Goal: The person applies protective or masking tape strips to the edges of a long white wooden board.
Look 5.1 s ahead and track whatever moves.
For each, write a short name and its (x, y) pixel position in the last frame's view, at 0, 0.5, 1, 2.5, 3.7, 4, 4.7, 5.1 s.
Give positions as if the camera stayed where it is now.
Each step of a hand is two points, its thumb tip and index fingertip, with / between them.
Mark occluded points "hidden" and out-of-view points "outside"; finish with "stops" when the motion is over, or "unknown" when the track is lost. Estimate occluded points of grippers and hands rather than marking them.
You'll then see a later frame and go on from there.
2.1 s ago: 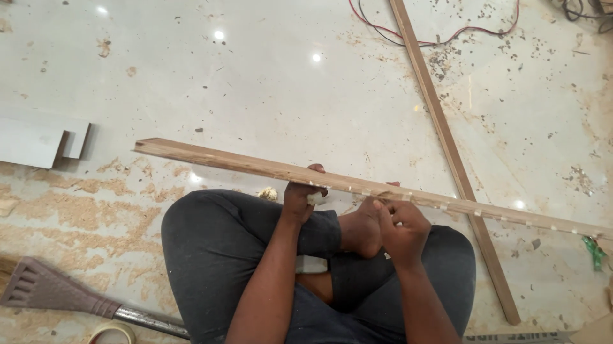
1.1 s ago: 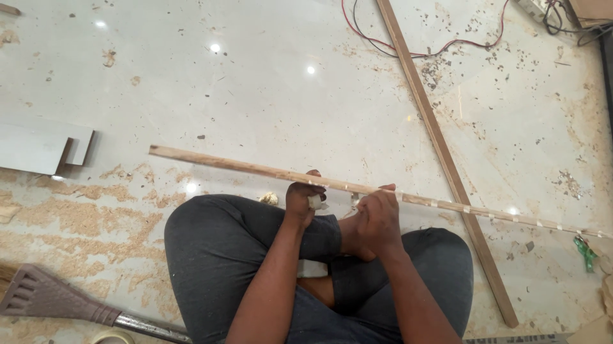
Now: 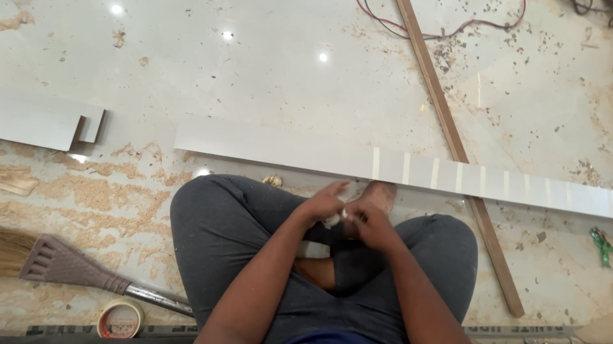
long white laminated wooden board: (391, 166) (391, 166) (391, 166) (391, 166) (391, 166) (391, 166) (385, 161) (354, 167)
crumpled ball of masking tape: (332, 218) (333, 199) (332, 197) (340, 176) (338, 190) (315, 170) (309, 180) (294, 176)
left hand: (340, 202)/(342, 184) (334, 186)/(340, 189) (333, 186)/(332, 170) (349, 181)/(348, 161) (344, 181)/(347, 169) (325, 160)/(323, 170) (312, 146)/(309, 155) (292, 150)/(292, 156)
right hand: (353, 225)/(351, 221) (371, 179)/(369, 177) (371, 179)/(366, 178) (373, 150)/(369, 153) (337, 179)/(341, 179) (339, 190)/(333, 176) (421, 165)/(424, 166) (386, 176)/(387, 190)

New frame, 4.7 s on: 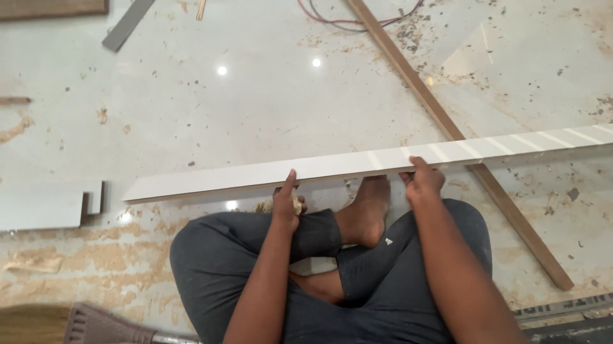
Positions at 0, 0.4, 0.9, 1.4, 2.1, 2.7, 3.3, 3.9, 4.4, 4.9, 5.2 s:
long white laminated wooden board: (374, 162) (339, 178) (329, 177) (328, 176) (330, 177) (329, 176) (326, 176) (328, 177) (310, 171) (329, 173) (326, 173)
crumpled ball of masking tape: (297, 204) (281, 204) (287, 203) (287, 201) (288, 202) (291, 200) (293, 201) (297, 206) (294, 203) stops
loose bunch of masking tape strips: hidden hidden hidden hidden hidden hidden (354, 177) (346, 157) (382, 96) (369, 188) (369, 180)
left hand: (288, 171)/(293, 179) (271, 180)/(276, 185) (275, 178)/(282, 184) (272, 175)/(283, 181) (271, 174)/(283, 180) (282, 172)/(289, 179) (287, 179)/(292, 183) (293, 186)/(297, 187) (289, 187)/(290, 184) (282, 178)/(288, 180) (282, 177)/(289, 179)
right hand: (413, 157)/(419, 156) (371, 181)/(378, 195) (342, 183)/(340, 175) (345, 184)/(346, 183) (355, 179)/(355, 179) (344, 180)/(344, 182) (352, 166)/(357, 164) (346, 145)/(351, 147) (377, 103)/(383, 103) (378, 184)/(379, 173) (382, 179)/(377, 173)

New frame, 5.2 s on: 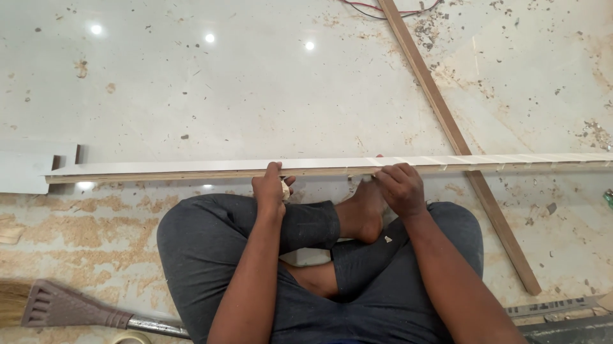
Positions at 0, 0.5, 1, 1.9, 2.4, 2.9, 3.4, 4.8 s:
long white laminated wooden board: (328, 166) (327, 166) (324, 164) (302, 151) (294, 158) (294, 156) (296, 166) (272, 171)
crumpled ball of masking tape: (284, 190) (286, 191) (284, 194) (245, 182) (239, 187) (241, 185) hidden (290, 195)
loose bunch of masking tape strips: (368, 178) (377, 179) (386, 145) (383, 207) (369, 180) (397, 130) (418, 119) (334, 193)
left hand: (276, 164)/(281, 166) (277, 163)/(282, 167) (280, 172)/(283, 173) (230, 155)/(231, 154) (228, 156)/(233, 160) (228, 167)/(228, 165) (220, 181)/(216, 178) (286, 164)/(296, 173)
right hand: (381, 178)/(378, 171) (387, 166)/(391, 169) (391, 132)/(395, 133) (391, 190)/(399, 177) (380, 168)/(376, 164) (413, 108)/(416, 108) (434, 104)/(437, 103) (338, 180)/(325, 174)

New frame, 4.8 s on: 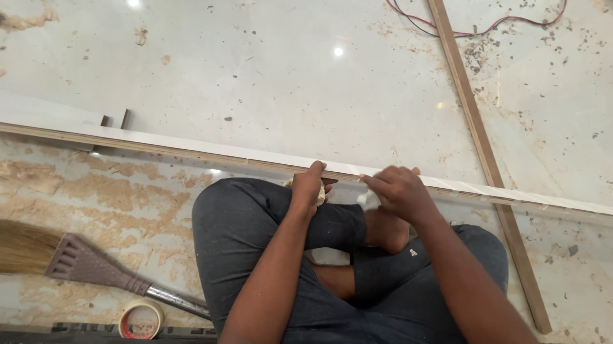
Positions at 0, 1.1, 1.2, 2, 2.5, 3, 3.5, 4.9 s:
long white laminated wooden board: (306, 167) (297, 154) (298, 152) (320, 160) (308, 162) (308, 159) (311, 172) (317, 166)
crumpled ball of masking tape: (320, 194) (323, 195) (322, 195) (318, 188) (316, 184) (316, 184) (354, 203) (325, 193)
loose bunch of masking tape strips: (369, 200) (370, 133) (375, 125) (401, 211) (377, 190) (374, 189) (375, 192) (373, 198)
left hand: (322, 163)/(328, 174) (331, 174)/(331, 177) (331, 175)/(332, 179) (317, 160)/(322, 166) (314, 153)/(320, 164) (314, 151)/(322, 163) (353, 170)/(354, 178) (324, 162)/(328, 172)
right hand: (375, 189)/(363, 180) (382, 127)/(381, 130) (386, 119)/(385, 123) (406, 193)/(406, 184) (387, 184)/(383, 175) (387, 177)/(386, 174) (388, 171)/(390, 169) (378, 190)/(379, 184)

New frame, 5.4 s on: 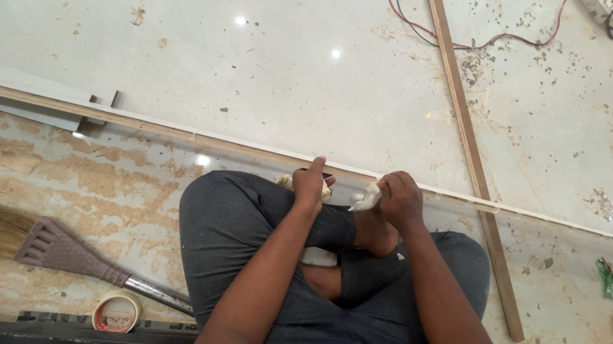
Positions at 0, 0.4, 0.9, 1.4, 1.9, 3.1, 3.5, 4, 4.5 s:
long white laminated wooden board: (306, 162) (306, 164) (292, 153) (305, 160) (312, 160) (313, 160) (313, 160) (310, 162) (320, 160)
crumpled ball of masking tape: (325, 191) (336, 201) (328, 201) (313, 191) (314, 188) (312, 187) (313, 188) (310, 189) hidden
loose bunch of masking tape strips: (367, 198) (381, 179) (419, 111) (372, 211) (369, 196) (377, 199) (384, 196) (382, 174) (395, 165)
left hand: (324, 158)/(325, 169) (344, 180)/(341, 182) (338, 182)/(333, 177) (314, 158)/(316, 168) (315, 152)/(316, 165) (314, 150)/(316, 164) (314, 151)/(317, 165) (305, 165)/(308, 168) (361, 196)/(361, 196)
right hand: (379, 181)/(381, 182) (392, 166)/(393, 165) (442, 108)/(444, 109) (381, 197)/(385, 189) (385, 183)/(384, 182) (400, 185)/(399, 176) (390, 182)/(378, 174) (394, 168)/(392, 165) (408, 165)/(407, 163)

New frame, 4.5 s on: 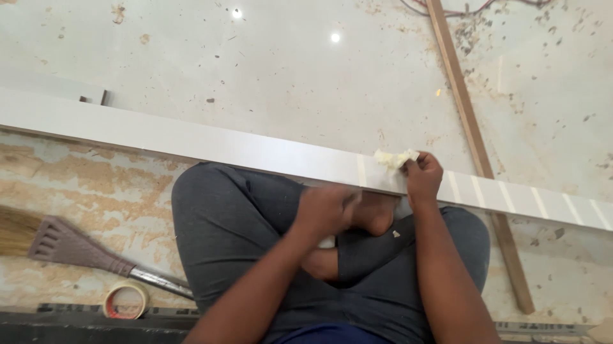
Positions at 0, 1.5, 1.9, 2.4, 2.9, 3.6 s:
long white laminated wooden board: (306, 162) (333, 169) stops
loose bunch of masking tape strips: (395, 159) (384, 154) (383, 156) (385, 158) (382, 158) (393, 150)
short masking tape strip: (362, 170) (362, 170) (365, 175) (358, 169) (356, 161) (370, 139)
left hand: (354, 195)/(354, 195) (357, 182)/(359, 182) (357, 187)/(356, 184) (353, 154)/(349, 149) (359, 163)/(349, 161) (369, 146)/(358, 143)

